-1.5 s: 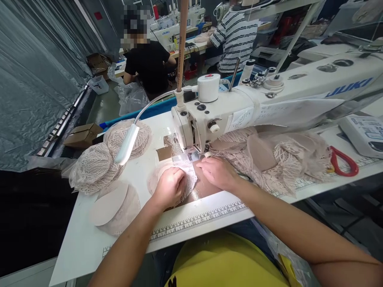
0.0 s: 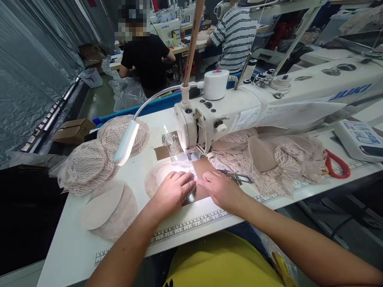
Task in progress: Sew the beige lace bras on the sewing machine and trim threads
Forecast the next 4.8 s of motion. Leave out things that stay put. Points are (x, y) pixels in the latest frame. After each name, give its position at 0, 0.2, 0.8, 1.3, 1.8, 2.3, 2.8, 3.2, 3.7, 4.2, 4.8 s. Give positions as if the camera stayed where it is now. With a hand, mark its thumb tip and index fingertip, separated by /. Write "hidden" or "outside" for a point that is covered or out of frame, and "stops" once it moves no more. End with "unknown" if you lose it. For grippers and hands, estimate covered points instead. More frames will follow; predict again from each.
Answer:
beige lace bra cup: (171, 182) (170, 181) (170, 180) (170, 179) (169, 172) (167, 164) (166, 162) (165, 164) (178, 184) stops
left hand: (188, 188)/(198, 182) (188, 187)/(196, 178) (184, 186)/(194, 173) (184, 182)/(193, 171) (179, 176)/(190, 164) (182, 169)/(191, 164) (181, 164)/(190, 159) (179, 165)/(184, 157) (188, 171)/(190, 164) (185, 173)/(190, 163) (187, 173)/(191, 167)
right hand: (209, 185)/(199, 184) (211, 186)/(199, 184) (208, 184)/(198, 180) (208, 183)/(198, 180) (203, 176)/(197, 176) (200, 169)/(193, 166) (199, 167)/(192, 165) (199, 166)/(192, 164) (199, 167)/(194, 167) (199, 168)/(192, 167) (199, 170)/(194, 170)

